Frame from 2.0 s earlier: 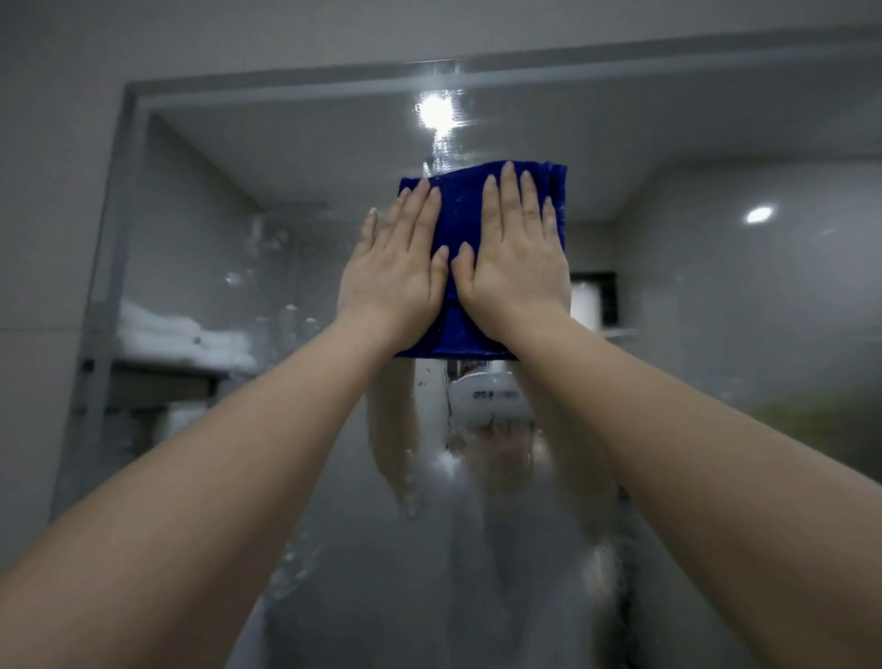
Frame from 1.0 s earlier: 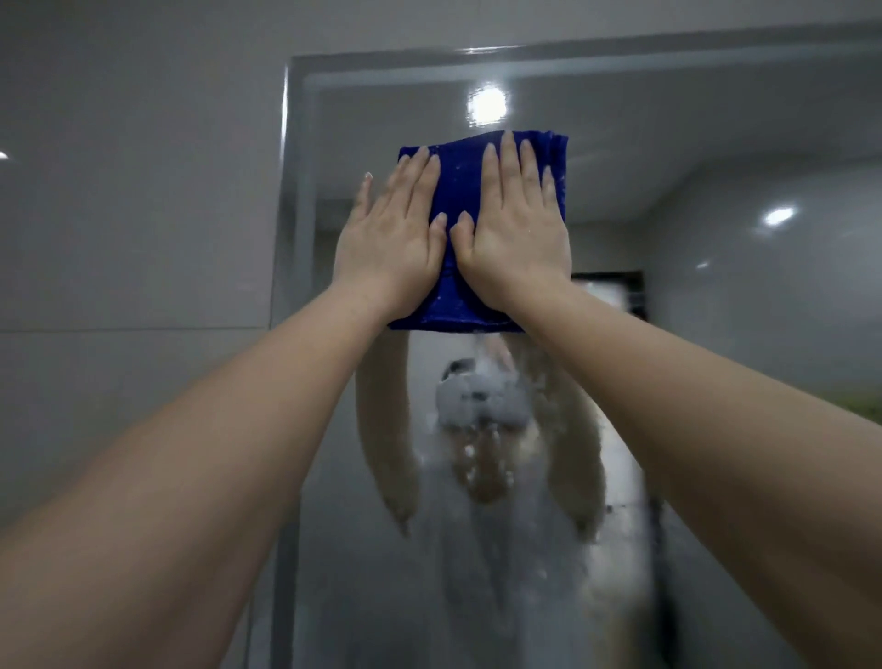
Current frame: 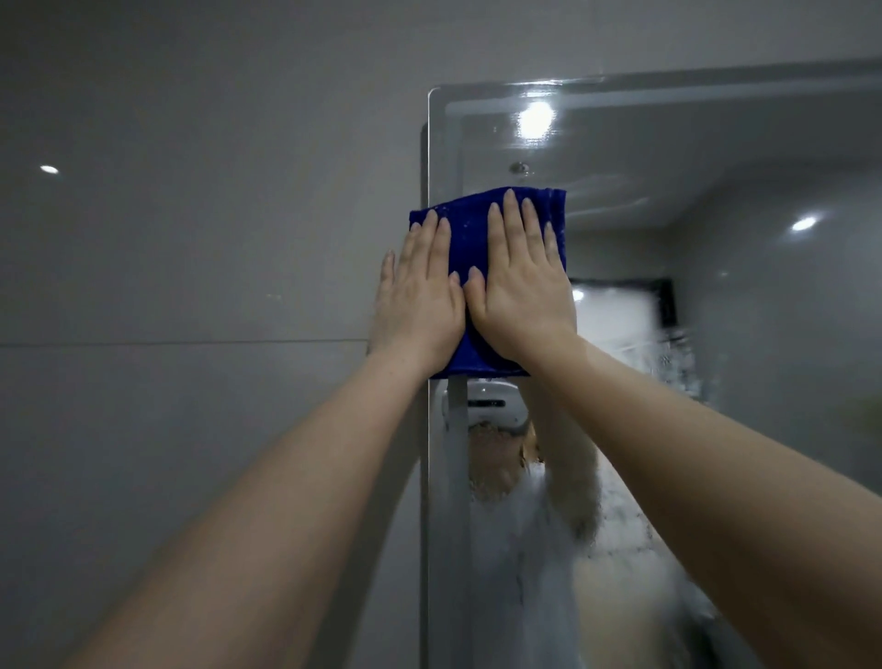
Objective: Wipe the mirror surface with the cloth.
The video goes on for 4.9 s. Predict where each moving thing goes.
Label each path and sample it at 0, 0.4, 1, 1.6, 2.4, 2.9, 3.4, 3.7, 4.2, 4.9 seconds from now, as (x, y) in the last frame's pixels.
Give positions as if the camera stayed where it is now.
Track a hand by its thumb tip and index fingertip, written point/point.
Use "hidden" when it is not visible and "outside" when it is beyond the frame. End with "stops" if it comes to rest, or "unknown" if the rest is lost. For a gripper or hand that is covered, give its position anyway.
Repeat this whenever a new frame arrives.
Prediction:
blue cloth: (487, 283) (495, 332) (523, 429) (577, 381) outside outside outside outside outside outside
left hand: (449, 271)/(437, 214) (459, 327)/(444, 268) (483, 425)/(465, 361) (554, 378)/(523, 314) outside outside outside outside outside outside
right hand: (474, 265)/(499, 203) (488, 318)/(509, 253) (513, 417)/(541, 352) (576, 372)/(591, 303) outside outside outside outside outside outside

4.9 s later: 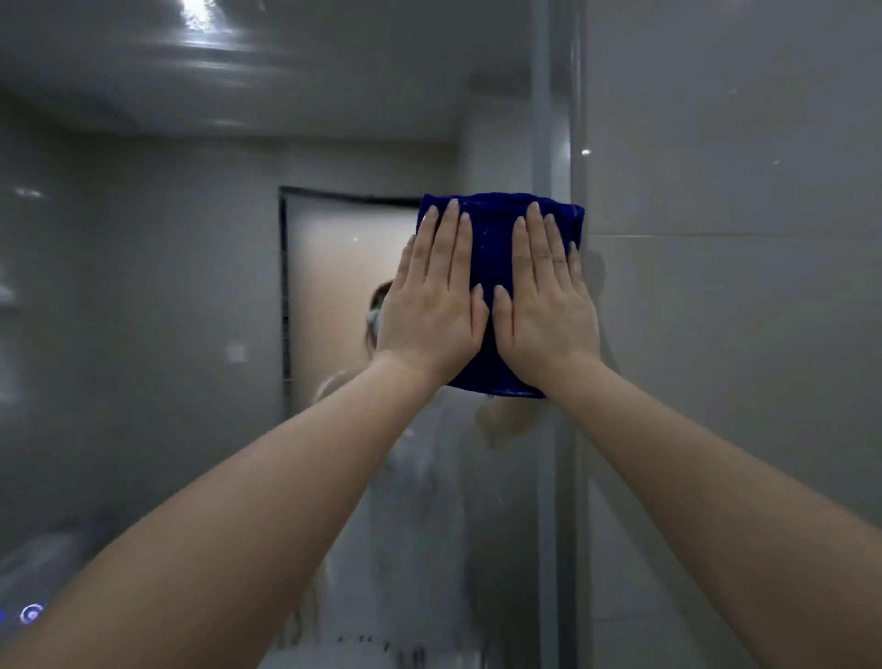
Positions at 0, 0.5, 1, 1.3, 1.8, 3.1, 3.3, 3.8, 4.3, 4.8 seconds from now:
blue cloth: (496, 294) (507, 345) (516, 442) (509, 441) (293, 426) outside outside outside outside outside
left hand: (475, 283)/(453, 214) (483, 340)/(464, 275) (490, 441)/(476, 376) (476, 440)/(493, 386) (248, 425)/(254, 365) outside outside outside outside outside
right hand: (498, 283)/(528, 217) (509, 337)/(540, 279) (516, 434)/(551, 378) (501, 429)/(543, 374) (281, 417)/(316, 352) outside outside outside outside outside

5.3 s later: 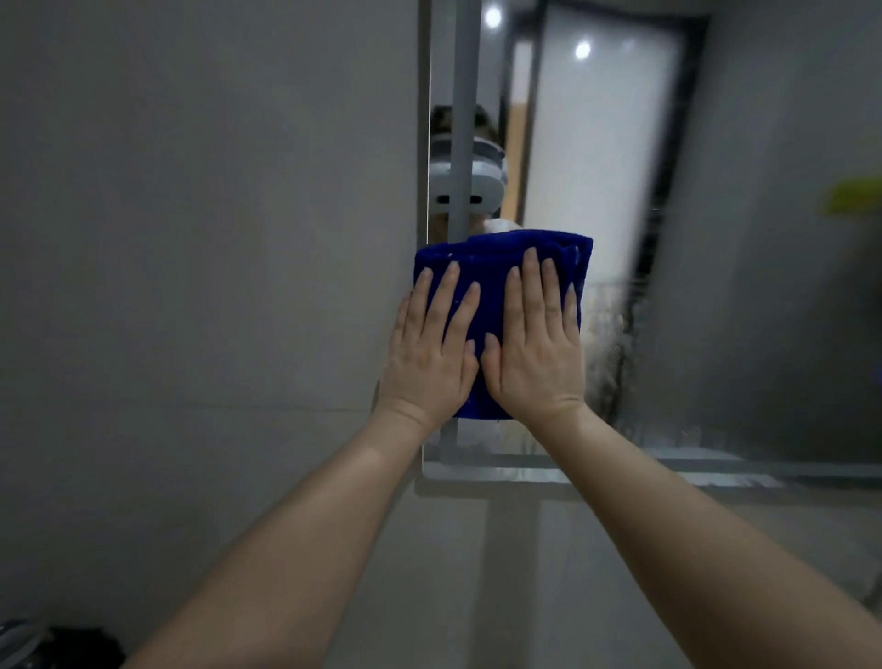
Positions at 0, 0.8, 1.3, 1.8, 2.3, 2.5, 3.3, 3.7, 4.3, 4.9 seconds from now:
blue cloth: (499, 323) (619, 336) (840, 340) (840, 340) outside outside outside outside outside outside
left hand: (467, 335)/(471, 274) (610, 343)/(602, 284) (831, 345)/(821, 289) (840, 346)/(827, 289) outside outside outside outside outside outside
right hand: (491, 322)/(520, 260) (619, 341)/(645, 276) (828, 347)/(868, 283) (834, 351)/(867, 287) outside outside outside outside outside outside

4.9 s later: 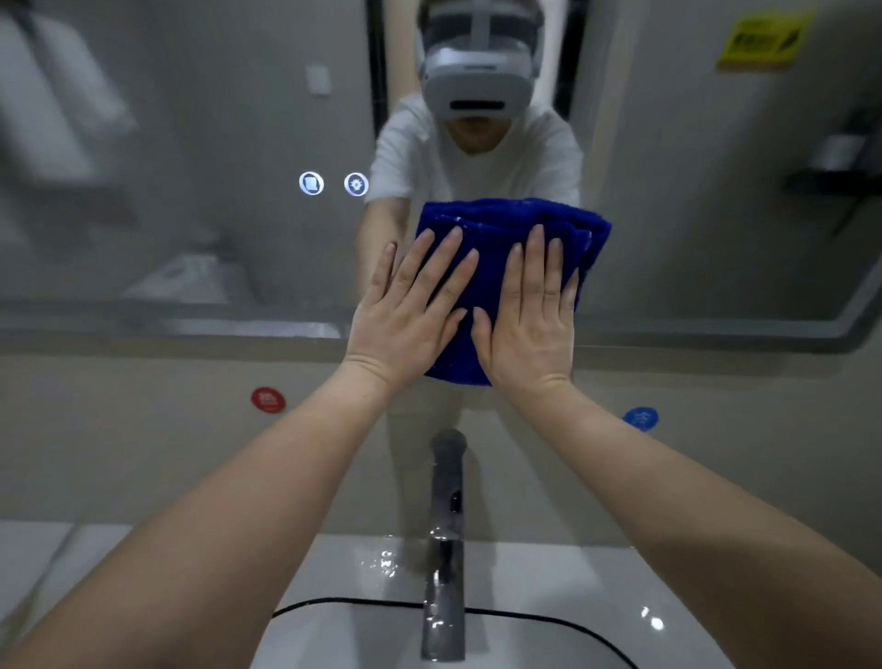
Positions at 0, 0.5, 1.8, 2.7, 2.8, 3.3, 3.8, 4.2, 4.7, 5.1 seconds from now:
blue cloth: (500, 290) (225, 264) outside outside outside outside outside outside outside (73, 254)
left hand: (460, 302)/(465, 246) (184, 275)/(169, 221) outside outside outside outside outside outside outside (66, 269)/(13, 206)
right hand: (479, 296)/(524, 237) (217, 270)/(234, 213) outside outside outside outside outside outside outside (97, 278)/(84, 211)

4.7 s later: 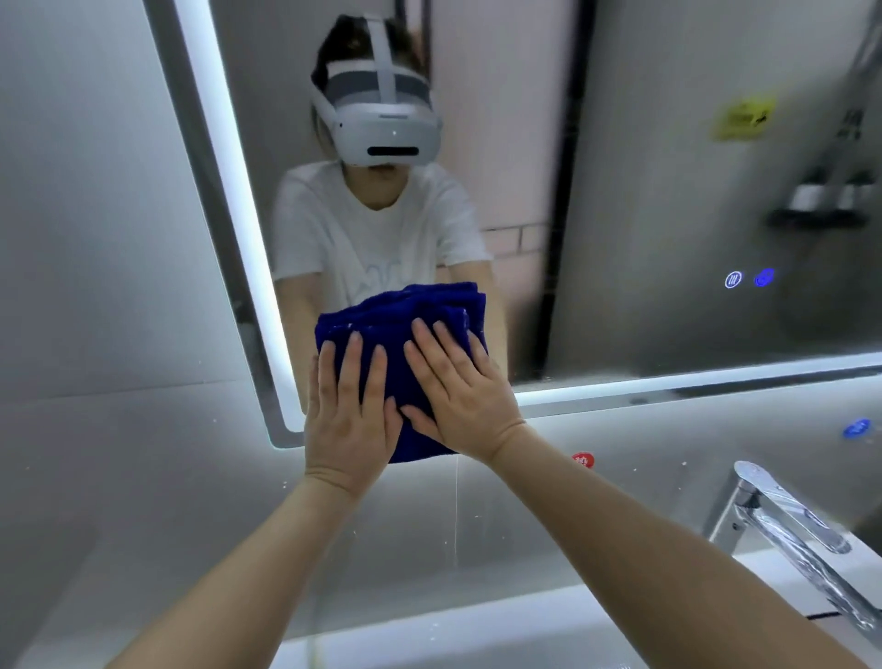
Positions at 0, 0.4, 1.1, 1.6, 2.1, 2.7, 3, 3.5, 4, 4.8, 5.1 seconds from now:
blue cloth: (402, 370) (513, 357) (832, 313) outside outside outside outside outside outside outside outside
left hand: (385, 386)/(372, 340) (498, 371)/(496, 323) (822, 324)/(830, 280) outside outside outside outside outside outside outside outside
right hand: (402, 388)/(409, 328) (514, 375)/(520, 318) (820, 329)/(841, 275) outside outside outside outside outside outside outside outside

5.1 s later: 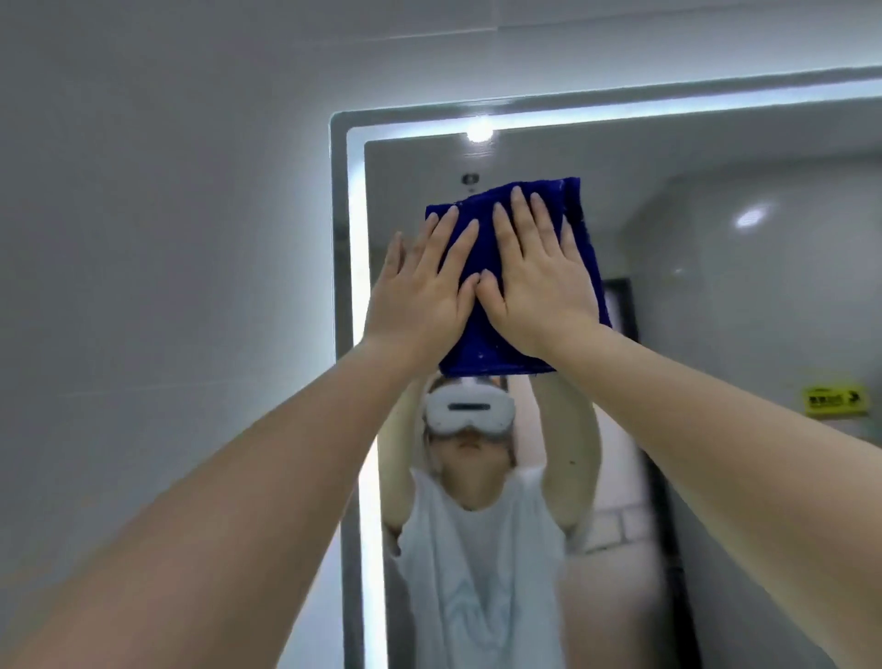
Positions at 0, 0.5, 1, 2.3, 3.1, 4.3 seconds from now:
blue cloth: (513, 280) (423, 249) (586, 207) outside (514, 435) outside
left hand: (471, 271)/(467, 216) (383, 237)/(378, 191) (562, 186)/(546, 138) outside (472, 442)/(456, 386) outside
right hand: (484, 262)/(504, 198) (400, 234)/(409, 170) (568, 187)/(584, 124) outside (492, 443)/(505, 369) outside

